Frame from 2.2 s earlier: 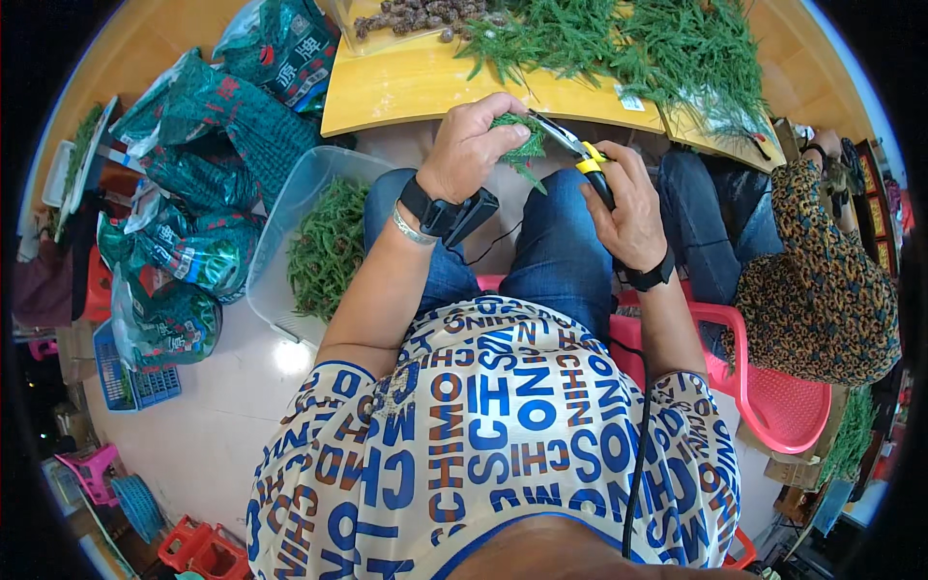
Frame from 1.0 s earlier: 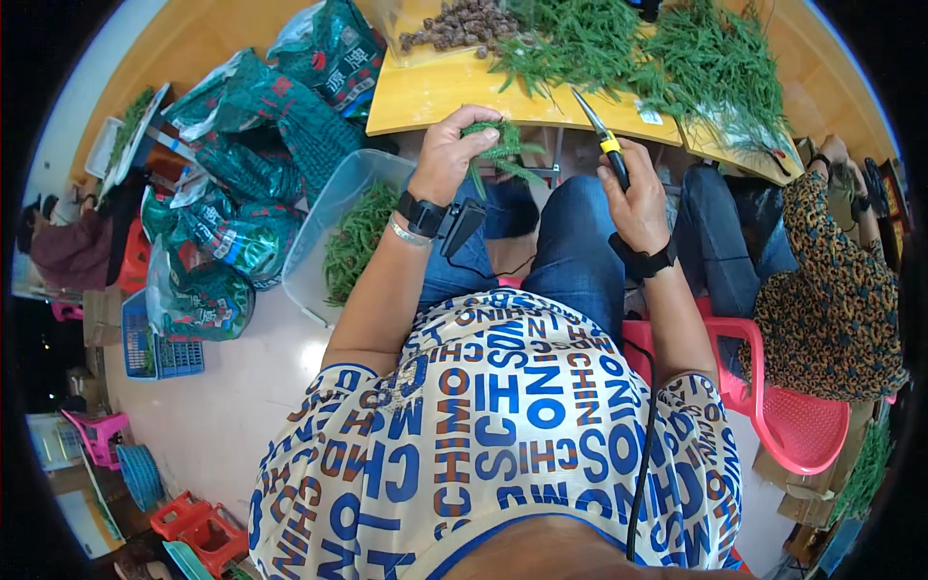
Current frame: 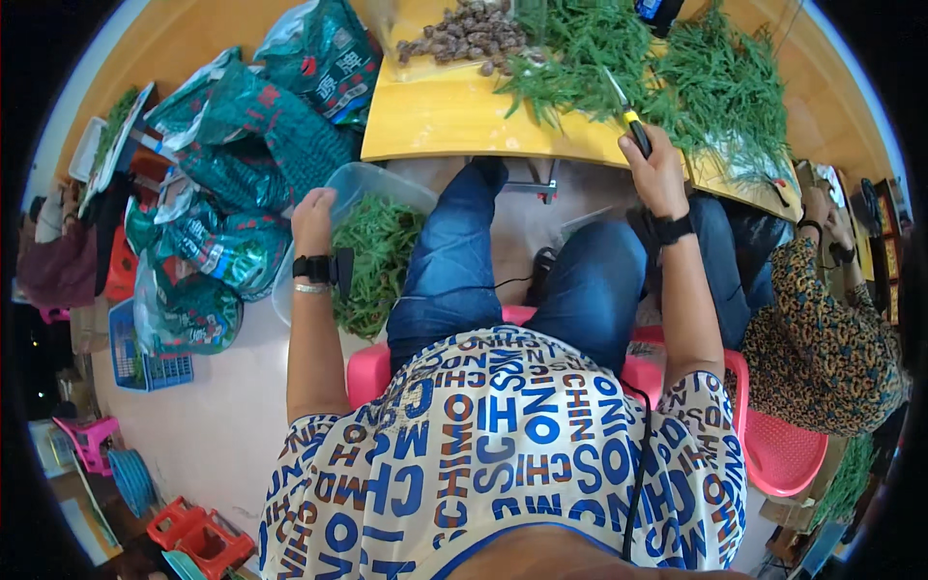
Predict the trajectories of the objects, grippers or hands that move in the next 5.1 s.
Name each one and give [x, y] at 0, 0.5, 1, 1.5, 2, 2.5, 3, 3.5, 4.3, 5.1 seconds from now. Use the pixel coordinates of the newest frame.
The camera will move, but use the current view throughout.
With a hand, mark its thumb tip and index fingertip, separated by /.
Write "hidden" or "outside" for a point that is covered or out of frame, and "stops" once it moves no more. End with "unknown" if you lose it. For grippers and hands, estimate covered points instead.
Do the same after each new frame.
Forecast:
yellow and black pliers: [631, 116] [649, 110] [642, 129] [640, 128] [647, 121] stops
left hand: [330, 193]/[331, 189] [473, 83]/[466, 89] [471, 83]/[466, 74] [479, 105]/[491, 96] [472, 141]/[482, 134] [503, 168]/[514, 160] [495, 153]/[498, 151] [465, 94]/[461, 89] [478, 86]/[469, 82] [496, 149]/[504, 149]
right hand: [625, 139]/[635, 137] [641, 123]/[658, 129] [636, 141]/[651, 144] [652, 123]/[663, 126] [574, 114]/[575, 107] [553, 167]/[551, 151] [547, 176]/[539, 147] [546, 180]/[534, 158] [598, 137]/[594, 140] [566, 162]/[561, 132]

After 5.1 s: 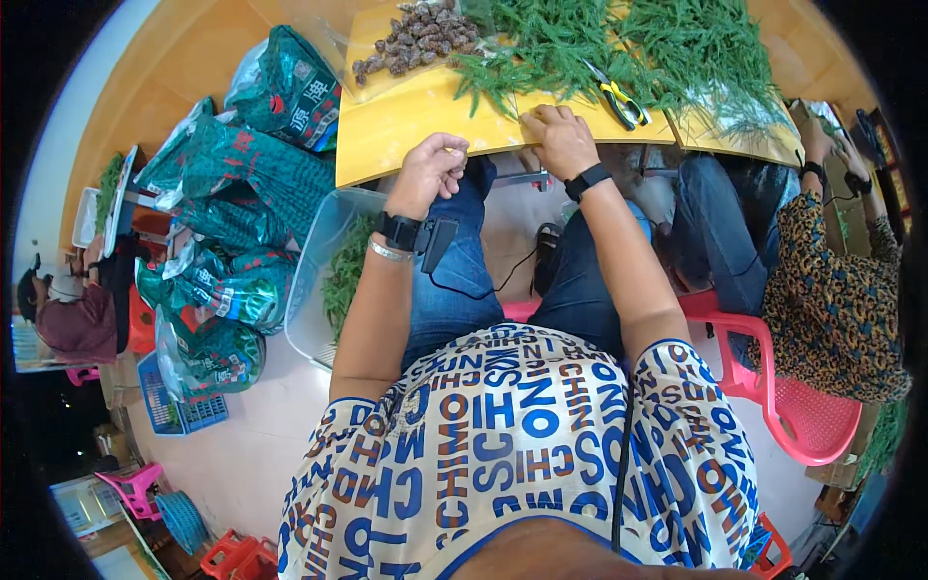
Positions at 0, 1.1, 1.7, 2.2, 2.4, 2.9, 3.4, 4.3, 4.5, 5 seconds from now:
small brown pine cone: hidden hidden hidden hidden [489, 157] [507, 164] [512, 165] [523, 157] stops
left hand: [457, 150]/[466, 147] [465, 145]/[475, 143] [475, 148]/[487, 146] [474, 148]/[487, 145] [478, 145]/[498, 139] [495, 148]/[521, 138] [494, 152]/[508, 149] [518, 161]/[530, 146] [503, 158]/[522, 141] [514, 169]/[528, 140]
right hand: [537, 145]/[526, 116] [559, 146]/[545, 127] [558, 144]/[548, 125] [592, 111]/[589, 101] [617, 98]/[614, 96] [547, 156]/[546, 152] [545, 162]/[547, 163] [538, 176]/[535, 175] [546, 175]/[541, 173] [545, 182]/[540, 181]

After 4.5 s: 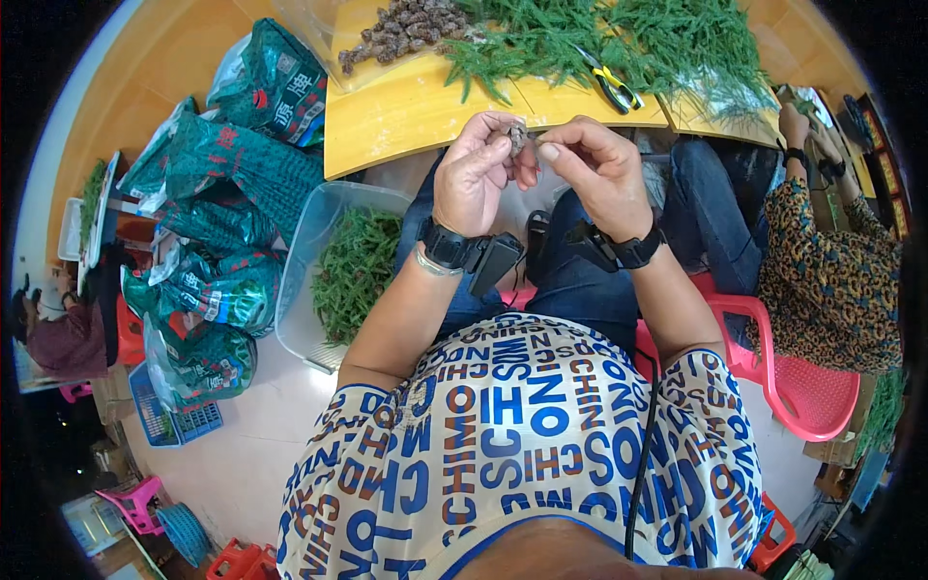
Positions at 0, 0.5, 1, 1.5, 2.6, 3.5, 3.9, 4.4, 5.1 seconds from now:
small brown pine cone: [516, 136] [522, 139] [527, 144] [526, 147] [535, 174] [530, 208] [530, 206] [528, 189] [521, 181]
thin piece of wire: [535, 133] hidden hidden hidden [516, 153] [538, 165] [541, 166] [539, 165] hidden
left hand: [502, 138]/[519, 122] [515, 147]/[527, 119] [517, 151]/[528, 127] [506, 140]/[534, 127] [521, 151]/[544, 161] [537, 180]/[541, 210] [537, 189]/[540, 213] [521, 166]/[544, 186] [513, 159]/[528, 184]
right hand: [547, 153]/[542, 151] [545, 160]/[540, 160] [549, 157]/[545, 159] [551, 158]/[549, 152] [557, 162]/[562, 161] [554, 193]/[534, 175] [551, 183]/[536, 176] [552, 163]/[545, 167] [546, 169]/[543, 162]

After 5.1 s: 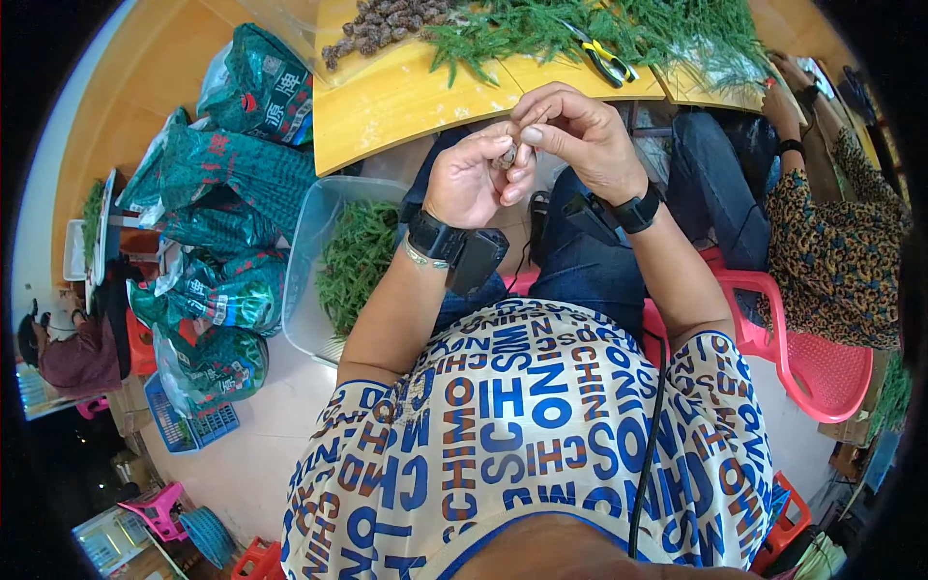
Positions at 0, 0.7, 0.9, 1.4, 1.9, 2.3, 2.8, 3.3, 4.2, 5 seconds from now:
small brown pine cone: [508, 154] [518, 162] [517, 162] [530, 155] [527, 161] [533, 148] [539, 133] [544, 119] [541, 122] [545, 111]
left hand: [497, 132]/[515, 156] [511, 148]/[530, 161] [511, 143]/[529, 161] [519, 141]/[534, 154] [515, 137]/[527, 159] [525, 140]/[533, 157] [535, 140]/[520, 128] [381, 44]/[374, 51] [445, 33]/[440, 16] [441, 12]/[450, 13]
right hand: [532, 139]/[528, 132] [537, 149]/[539, 141] [540, 151]/[542, 143] [545, 139]/[548, 136] [543, 144]/[543, 144] [536, 133]/[538, 137] [546, 116]/[552, 126] [563, 107]/[567, 113] [558, 109]/[564, 116] [562, 101]/[569, 107]

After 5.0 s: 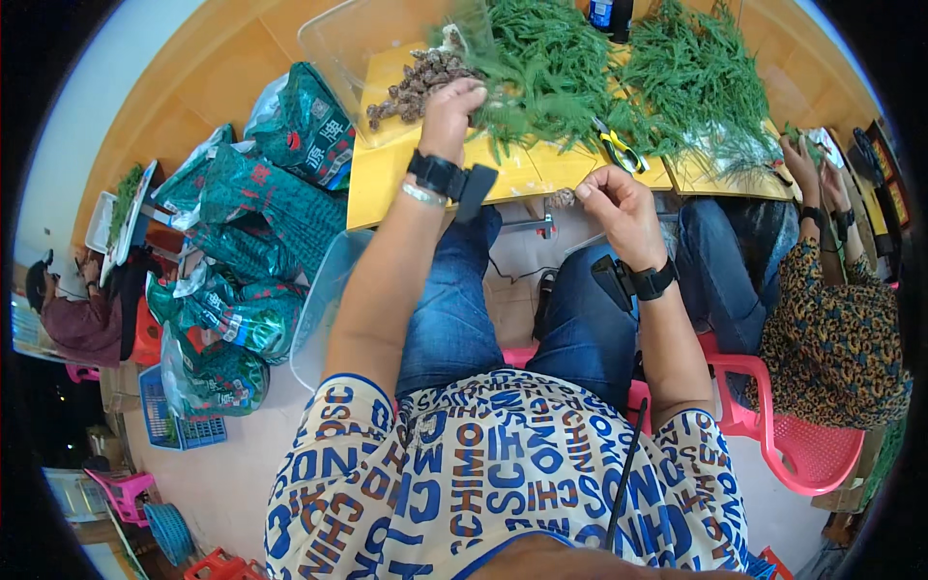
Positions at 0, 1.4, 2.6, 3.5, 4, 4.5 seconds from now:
small brown pine cone: [563, 197] [551, 202] [535, 216] [526, 234] stops
green artificial pine sprig: [510, 110] [544, 164] [526, 189] [526, 192] stops
left hand: [480, 89]/[488, 91] [524, 154]/[534, 144] [501, 176]/[512, 176] [513, 197]/[512, 188] [516, 202]/[514, 193] [518, 205]/[514, 197]
right hand: [579, 189]/[585, 195] [567, 184]/[573, 190] [547, 200]/[555, 201] [541, 221]/[544, 217] stops

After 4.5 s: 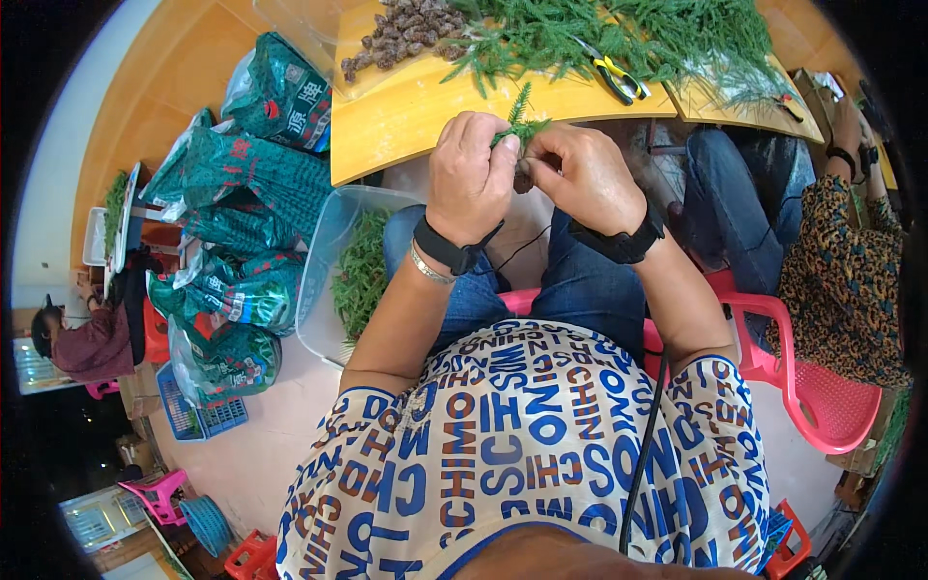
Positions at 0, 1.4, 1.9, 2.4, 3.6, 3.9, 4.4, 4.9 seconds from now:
small brown pine cone: [523, 177] hidden [509, 194] [513, 187] [508, 180] [506, 178] [507, 185] [491, 172]
green artificial pine sprig: [519, 130] [512, 163] [514, 202] [514, 203] [513, 162] [512, 184] [513, 185] [497, 171]
left hand: [510, 139]/[504, 131] [518, 170]/[520, 155] [509, 165]/[519, 159] [508, 154]/[517, 155] [520, 163]/[513, 156] [500, 151]/[504, 153] [503, 159]/[503, 160] [487, 147]/[486, 148]
right hand: [536, 163]/[542, 158] [529, 154]/[539, 152] [525, 153]/[521, 155] [526, 156]/[529, 155] [518, 148]/[523, 151] [570, 104]/[560, 97] [614, 91]/[627, 82] [610, 73]/[628, 71]

